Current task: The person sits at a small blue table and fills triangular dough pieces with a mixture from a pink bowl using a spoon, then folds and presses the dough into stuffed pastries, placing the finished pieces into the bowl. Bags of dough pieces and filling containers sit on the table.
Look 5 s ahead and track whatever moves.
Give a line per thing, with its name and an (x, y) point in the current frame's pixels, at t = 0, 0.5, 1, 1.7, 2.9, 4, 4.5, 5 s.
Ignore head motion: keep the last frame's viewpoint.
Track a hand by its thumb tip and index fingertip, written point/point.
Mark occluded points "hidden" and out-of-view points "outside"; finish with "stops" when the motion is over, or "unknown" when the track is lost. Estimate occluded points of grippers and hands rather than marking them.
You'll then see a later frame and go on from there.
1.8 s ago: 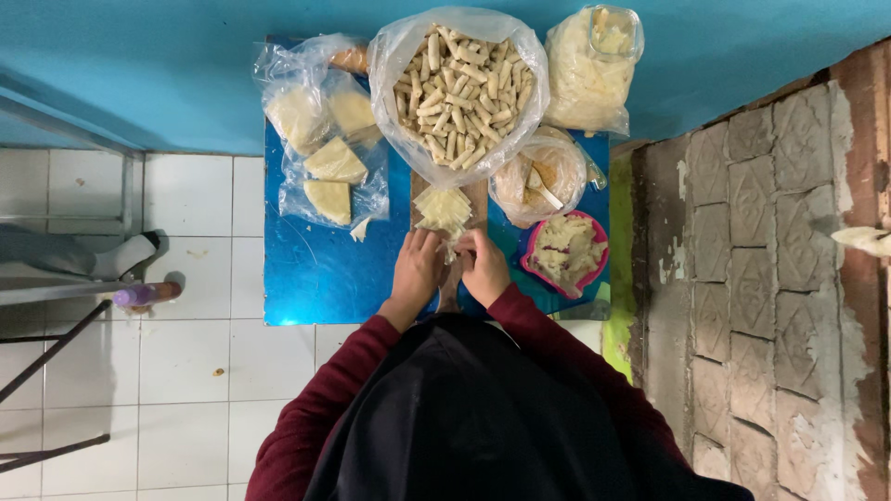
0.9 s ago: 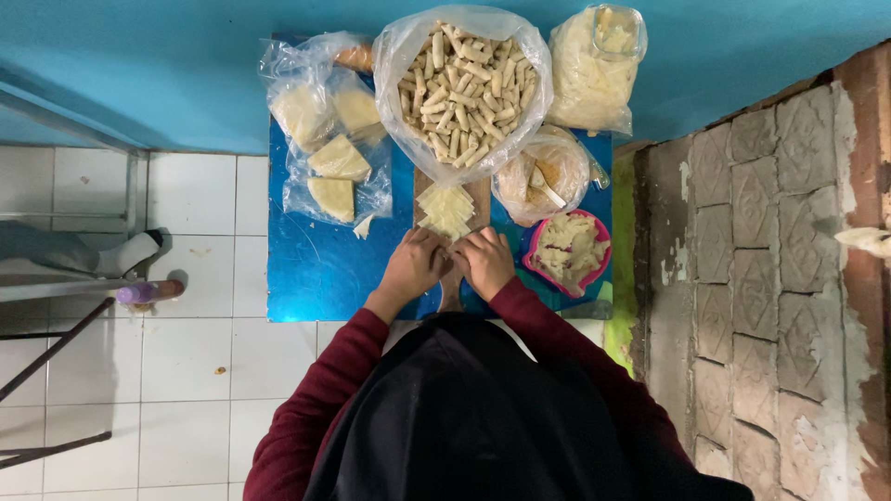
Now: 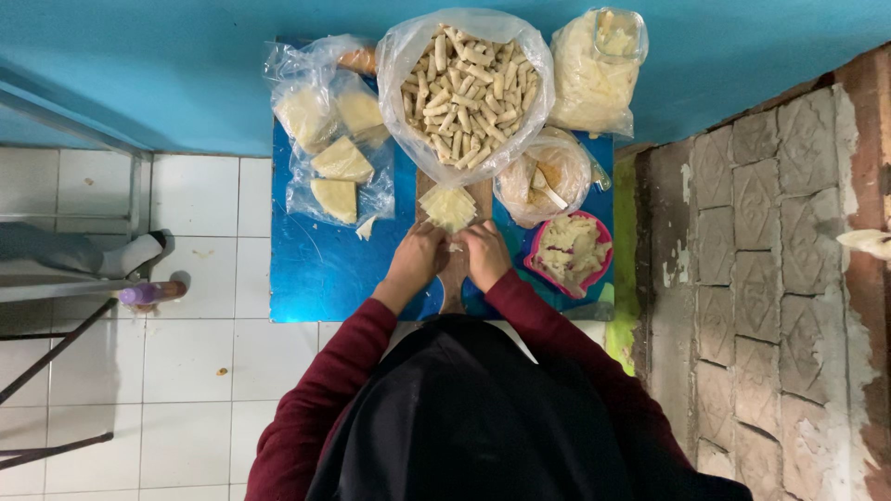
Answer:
small pale spoon: (547, 189) (547, 189) (547, 189) (547, 189) (547, 189) (540, 185) (553, 191) (474, 231)
left hand: (444, 250)/(443, 241) (447, 244)/(441, 235) (444, 248)/(445, 237) (444, 242)/(443, 232) (462, 240)/(461, 218) (430, 242)/(422, 217) (430, 242)/(421, 232) (429, 238)/(420, 231)
right hand: (464, 244)/(457, 238) (455, 232)/(455, 232) (453, 253)/(456, 236) (457, 229)/(456, 229) (476, 230)/(471, 226) (546, 184)/(544, 177) (576, 196)/(571, 193) (497, 235)/(493, 229)

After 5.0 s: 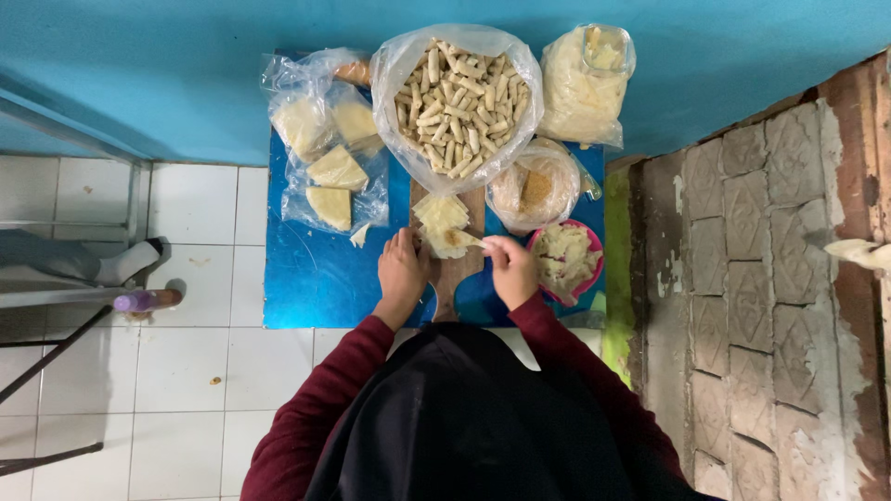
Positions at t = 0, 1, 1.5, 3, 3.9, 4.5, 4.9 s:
small pale spoon: (468, 239) (538, 198) stops
small torn dough scrap: hidden (420, 252) hidden (376, 245) stops
left hand: (423, 247)/(415, 239) (408, 247)/(413, 243) (450, 268)/(437, 266) (426, 247)/(418, 244) (432, 241)/(429, 233) (445, 256)/(447, 229) (446, 252)/(444, 222)
right hand: (491, 244)/(487, 238) (485, 240)/(486, 214) (450, 266)/(453, 248) (449, 250)/(449, 246) (460, 250)/(472, 252) (455, 250)/(465, 238) (454, 244)/(461, 229)

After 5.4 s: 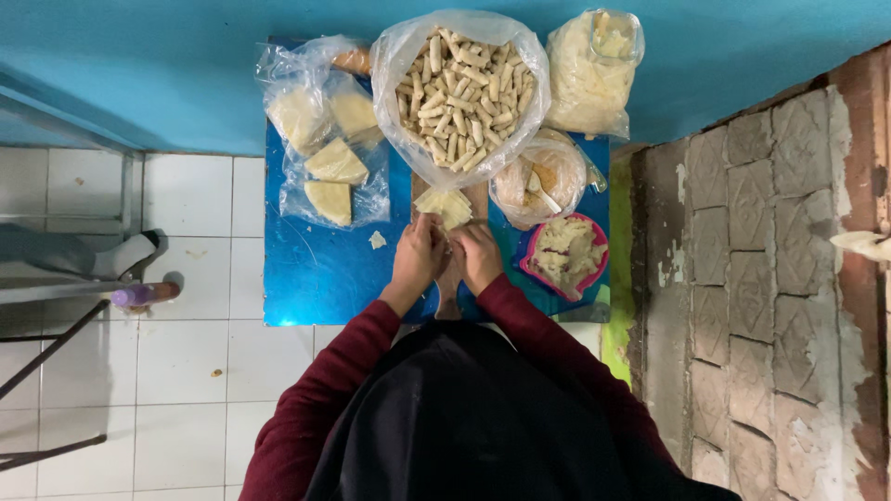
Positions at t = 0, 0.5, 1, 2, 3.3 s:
thin dough wrapper: (447, 230) (448, 236) (457, 233) (457, 244) (452, 212)
left hand: (443, 239)/(439, 221) (270, 427)/(253, 408) (331, 432)/(327, 417) (345, 395)/(341, 389) (443, 211)/(443, 207)
right hand: (453, 242)/(451, 236) (455, 245)/(455, 242) (466, 244)/(464, 236) (467, 255)/(462, 245) (464, 213)/(459, 208)

